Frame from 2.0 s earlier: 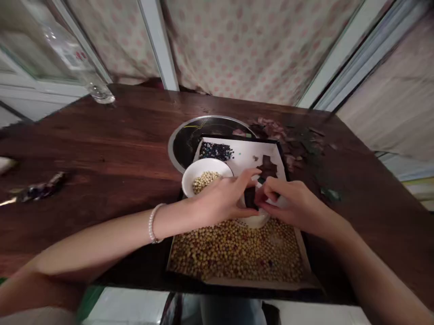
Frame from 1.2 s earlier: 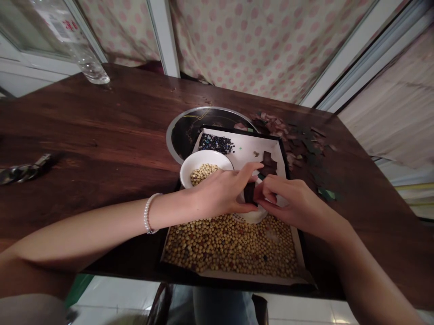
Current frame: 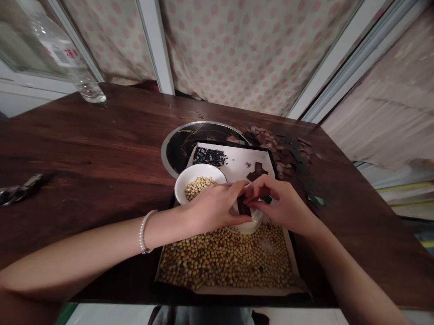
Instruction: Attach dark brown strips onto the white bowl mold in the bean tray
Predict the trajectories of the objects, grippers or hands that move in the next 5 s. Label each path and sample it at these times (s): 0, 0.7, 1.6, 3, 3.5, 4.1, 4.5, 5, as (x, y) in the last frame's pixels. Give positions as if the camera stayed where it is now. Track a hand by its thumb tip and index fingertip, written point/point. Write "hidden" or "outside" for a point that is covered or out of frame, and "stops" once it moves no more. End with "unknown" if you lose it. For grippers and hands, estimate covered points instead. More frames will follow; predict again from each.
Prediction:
left hand: (250, 219)/(248, 190) (251, 219)/(249, 184) (250, 220)/(249, 183) (246, 225)/(254, 183) stops
right hand: (254, 204)/(257, 201) (253, 207)/(259, 200) (256, 206)/(253, 208) (250, 240)/(252, 233) (240, 269)/(236, 276) (255, 210)/(261, 200) (255, 209)/(266, 206) (255, 207)/(261, 208)

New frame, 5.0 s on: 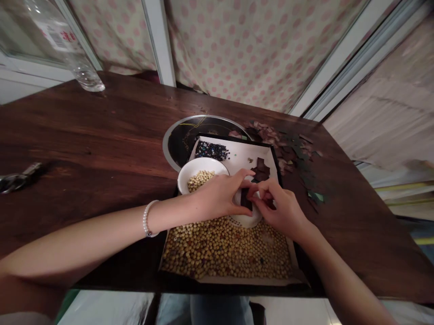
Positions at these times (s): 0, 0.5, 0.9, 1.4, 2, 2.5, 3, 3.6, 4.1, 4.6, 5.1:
left hand: (250, 215)/(257, 177) (250, 215)/(258, 178) (250, 216)/(255, 178) (249, 217)/(248, 190) (248, 218)/(251, 167) (251, 214)/(254, 162) (248, 211)/(258, 171) (252, 212)/(256, 171) (251, 213)/(255, 178) (251, 213)/(255, 182) (252, 211)/(256, 182)
right hand: (257, 201)/(263, 201) (256, 200)/(259, 206) (260, 198)/(262, 205) (218, 164)/(217, 162) (263, 196)/(276, 192) (231, 273)/(224, 277) (253, 247)/(248, 250) (260, 193)/(248, 192) (258, 195)/(244, 193) (259, 195)/(251, 175) (258, 199)/(251, 179)

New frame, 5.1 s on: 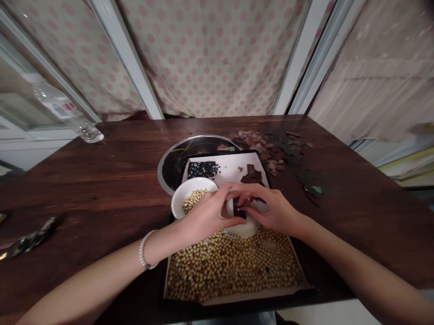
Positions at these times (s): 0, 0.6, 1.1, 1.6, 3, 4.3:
right hand: (249, 209)/(235, 192) (249, 208)/(232, 191) (248, 200)/(239, 187) (249, 202)/(243, 192) (251, 203)/(252, 203) (248, 208)/(248, 204)

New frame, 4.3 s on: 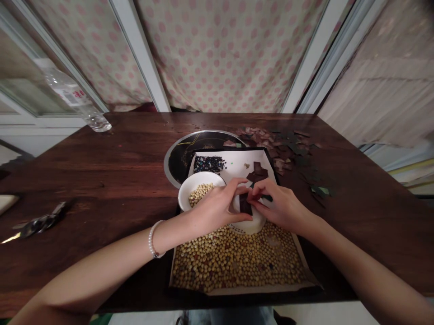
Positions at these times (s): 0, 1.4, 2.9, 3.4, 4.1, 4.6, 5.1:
right hand: (254, 204)/(255, 200) (244, 272)/(245, 296) (255, 201)/(252, 204) (256, 201)/(250, 202) (252, 201)/(253, 204) (252, 198)/(256, 205) (253, 201)/(249, 204)

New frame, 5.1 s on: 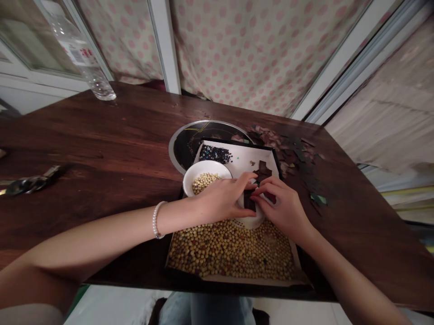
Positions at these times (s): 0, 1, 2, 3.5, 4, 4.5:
dark brown rectangular strip: (249, 200) (250, 199) (255, 211) stops
left hand: (253, 216)/(257, 179) (254, 215)/(258, 179) (251, 225)/(265, 193) unknown
right hand: (257, 197)/(254, 198) (259, 200)/(270, 200) (285, 201)/(277, 184) unknown

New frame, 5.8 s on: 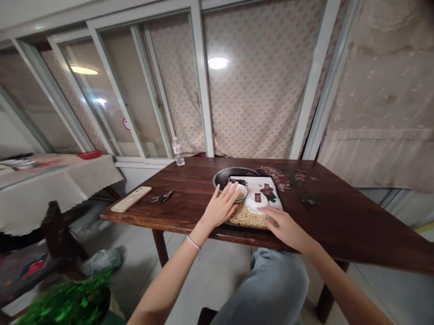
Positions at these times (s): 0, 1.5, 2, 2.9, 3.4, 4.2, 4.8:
left hand: (236, 204)/(242, 190) (262, 201)/(264, 188) (263, 199)/(263, 187) (262, 199)/(262, 188) (262, 199)/(263, 186) (262, 199)/(262, 178) (257, 199)/(257, 177)
right hand: (266, 219)/(256, 208) (264, 187)/(259, 189) (259, 192)/(255, 193) (260, 191)/(258, 193) (263, 193)/(262, 193) (260, 191)/(261, 191) (250, 189)/(253, 191)

